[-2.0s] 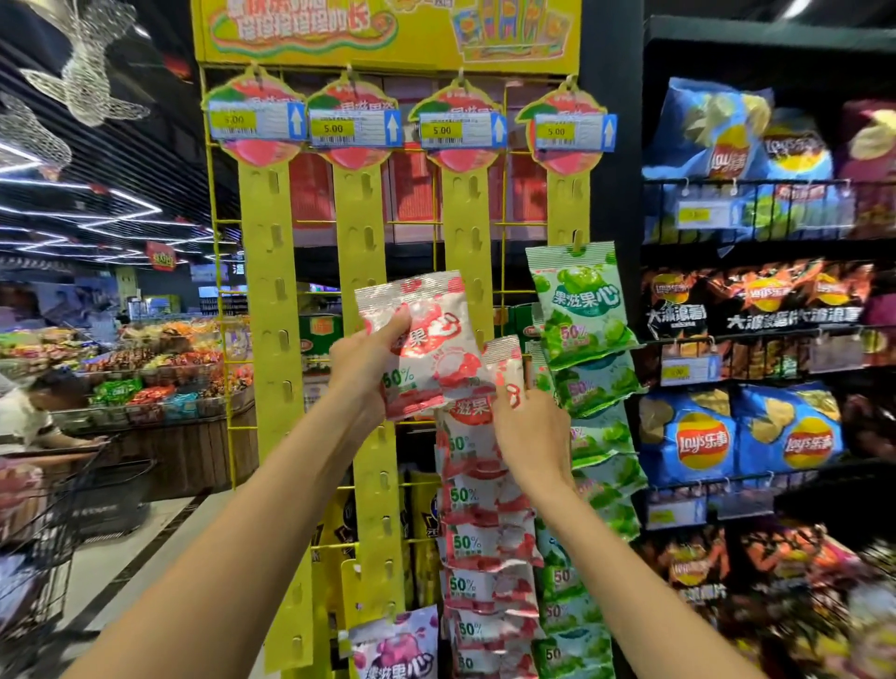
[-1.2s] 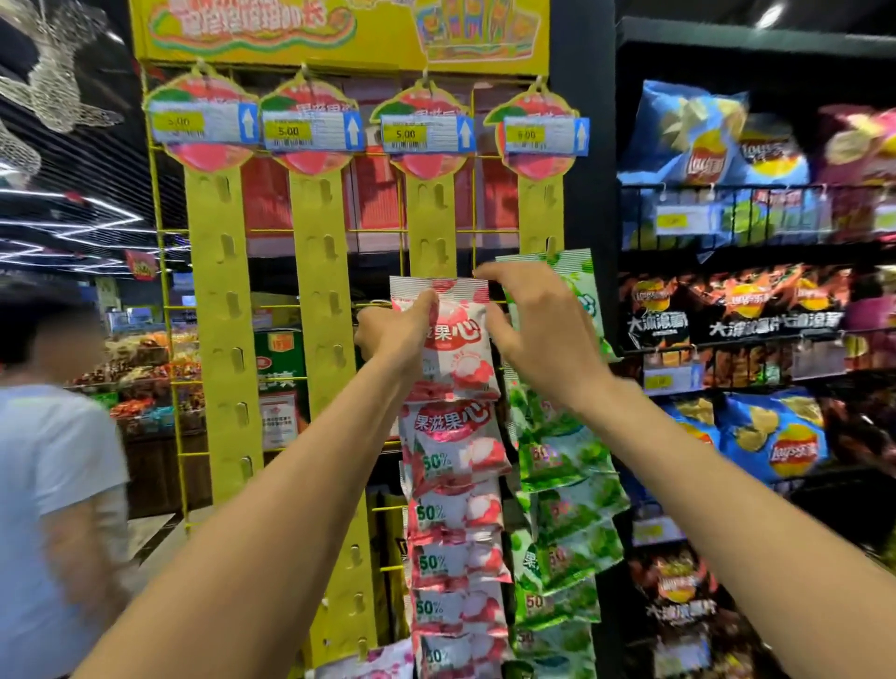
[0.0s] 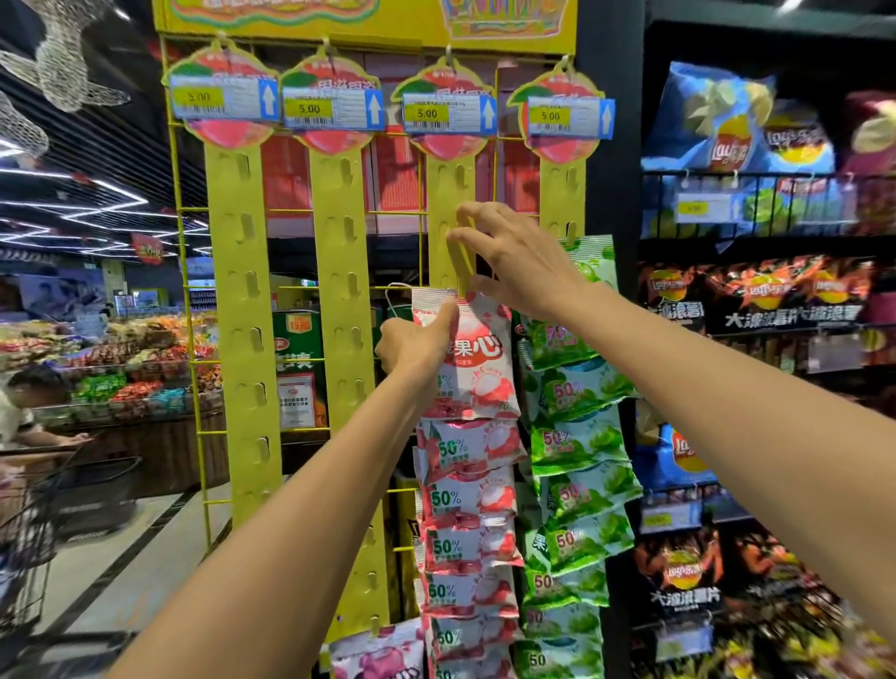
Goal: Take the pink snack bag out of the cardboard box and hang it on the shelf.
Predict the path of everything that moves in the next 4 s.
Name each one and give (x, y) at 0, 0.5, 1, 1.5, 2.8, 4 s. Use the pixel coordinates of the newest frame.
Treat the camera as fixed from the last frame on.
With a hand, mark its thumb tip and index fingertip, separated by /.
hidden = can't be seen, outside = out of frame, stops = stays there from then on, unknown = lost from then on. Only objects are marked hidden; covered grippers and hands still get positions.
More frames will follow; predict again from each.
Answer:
pink snack bag: (466, 353) (457, 375) stops
left hand: (451, 295)/(432, 336) (429, 397)/(407, 380) (363, 663)/(364, 610) outside outside outside
right hand: (476, 278)/(457, 231) (482, 331)/(473, 286) (533, 631)/(524, 586) outside outside outside

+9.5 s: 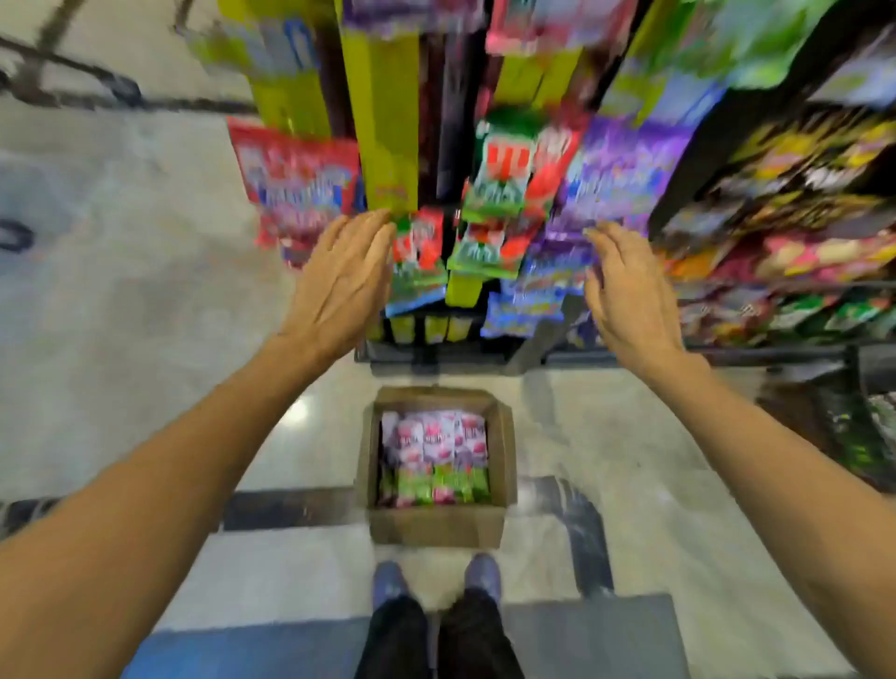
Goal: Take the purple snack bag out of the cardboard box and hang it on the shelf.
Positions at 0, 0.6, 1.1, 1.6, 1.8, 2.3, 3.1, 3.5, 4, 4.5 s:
purple snack bag: (438, 437) (438, 437) (438, 437) (431, 431) (431, 433) (450, 388) outside hidden hidden hidden
purple snack bag: (407, 440) (407, 440) (407, 440) (409, 438) (411, 436) (405, 391) (313, 96) outside outside outside
left hand: (375, 263)/(382, 228) (395, 435)/(393, 430) (403, 447)/(385, 438) (404, 442)/(394, 445) (405, 440)/(400, 439) (402, 394)/(403, 389) (275, 68)/(297, 77) unknown
right hand: (593, 266)/(596, 236) (484, 436)/(486, 428) (443, 445)/(451, 435) (437, 438)/(454, 432) (435, 438)/(443, 439) (464, 400)/(463, 393) (550, 4)/(510, 36) unknown

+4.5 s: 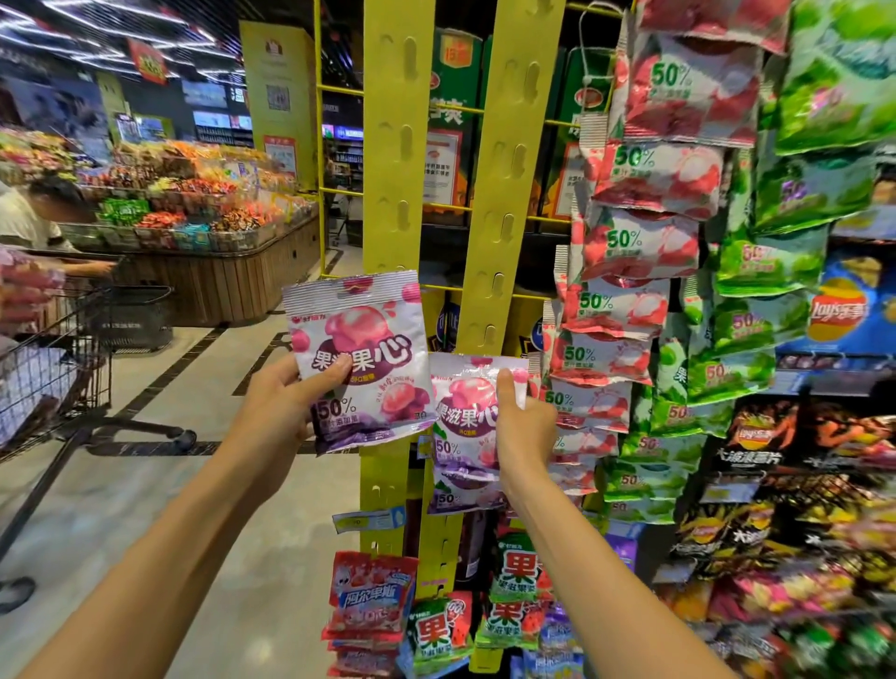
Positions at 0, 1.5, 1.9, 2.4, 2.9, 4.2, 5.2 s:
purple snack bag: (475, 412) (469, 419) (473, 408) (476, 414) (479, 429) (498, 464) (498, 464)
purple snack bag: (360, 360) (353, 371) (360, 375) (365, 379) (373, 385) (495, 391) (496, 387)
left hand: (350, 354)/(354, 364) (346, 373)/(352, 374) (354, 377)/(359, 379) (359, 381)/(363, 383) (366, 388)/(371, 393) (470, 334)/(460, 376) (470, 328)/(467, 376)
right hand: (505, 369)/(515, 420) (493, 372)/(492, 401) (498, 356)/(511, 375) (507, 359)/(517, 374) (505, 374)/(514, 402) (523, 213)/(491, 177) (517, 224)/(489, 183)

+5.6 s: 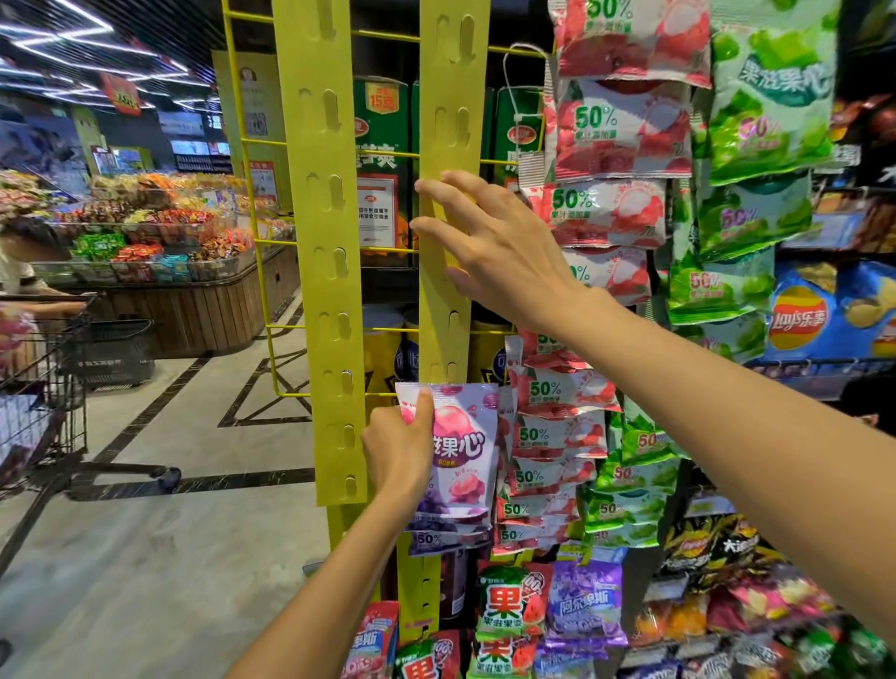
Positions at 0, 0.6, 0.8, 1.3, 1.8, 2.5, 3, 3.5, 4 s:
purple snack bag: (448, 448) (455, 420) (457, 423) (448, 423) (449, 419) (454, 416) (456, 441) stops
left hand: (420, 385)/(420, 429) (449, 369)/(450, 392) (452, 368)/(454, 389) (431, 364)/(433, 380) (443, 366)/(441, 387) (446, 370)/(440, 389) (447, 379)/(435, 401) (409, 427)/(387, 391) (443, 571)/(445, 517)
right hand: (462, 263)/(430, 223) (460, 262)/(429, 223) (460, 262)/(430, 224) (458, 260)/(429, 222) (460, 261)/(431, 224) (464, 258)/(434, 227) (468, 261)/(436, 226) (496, 313)/(457, 279) (573, 552)/(553, 511)

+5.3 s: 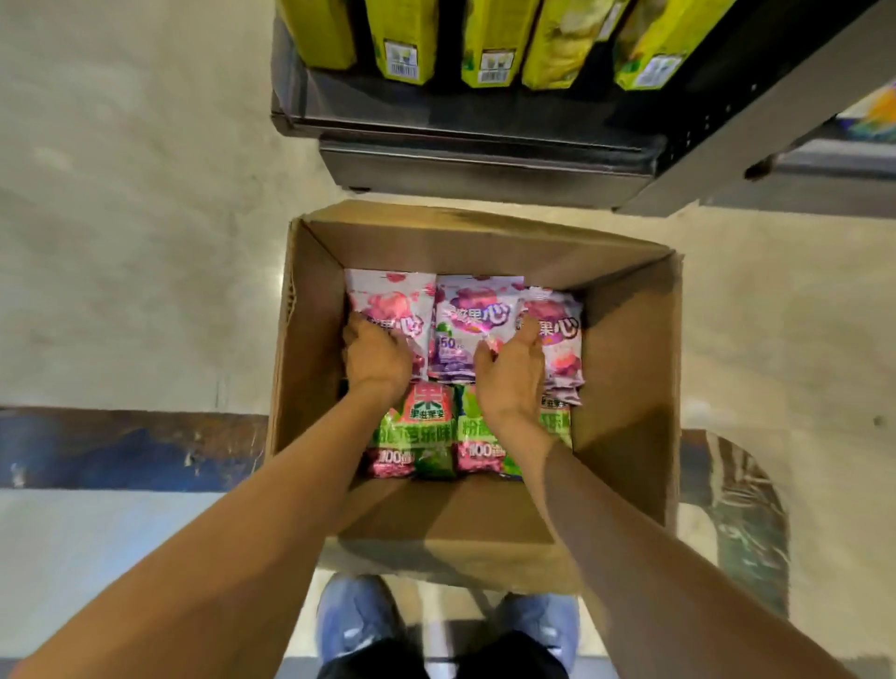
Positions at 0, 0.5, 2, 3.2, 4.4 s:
purple snack bag: (392, 316) (414, 316) hidden hidden hidden
left hand: (393, 329)/(352, 316) (416, 325)/(388, 320) unknown
right hand: (487, 339)/(532, 313) (500, 335)/(506, 333) unknown

